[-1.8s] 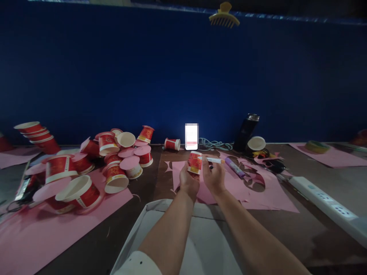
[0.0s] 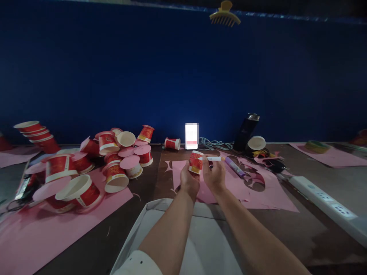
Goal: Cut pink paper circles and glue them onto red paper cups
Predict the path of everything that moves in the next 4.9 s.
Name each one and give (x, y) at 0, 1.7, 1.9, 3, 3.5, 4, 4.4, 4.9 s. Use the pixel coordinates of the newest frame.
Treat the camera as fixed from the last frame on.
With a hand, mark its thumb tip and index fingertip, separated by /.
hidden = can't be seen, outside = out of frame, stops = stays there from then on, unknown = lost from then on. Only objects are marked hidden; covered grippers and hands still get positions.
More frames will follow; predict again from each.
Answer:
left hand: (189, 161)/(192, 159) (188, 159)/(193, 156) (187, 156)/(199, 155) (196, 160)/(196, 158) stops
right hand: (204, 157)/(203, 158) (208, 153)/(205, 154) (209, 153)/(203, 153) (211, 155)/(207, 151) (209, 156)/(206, 152) stops

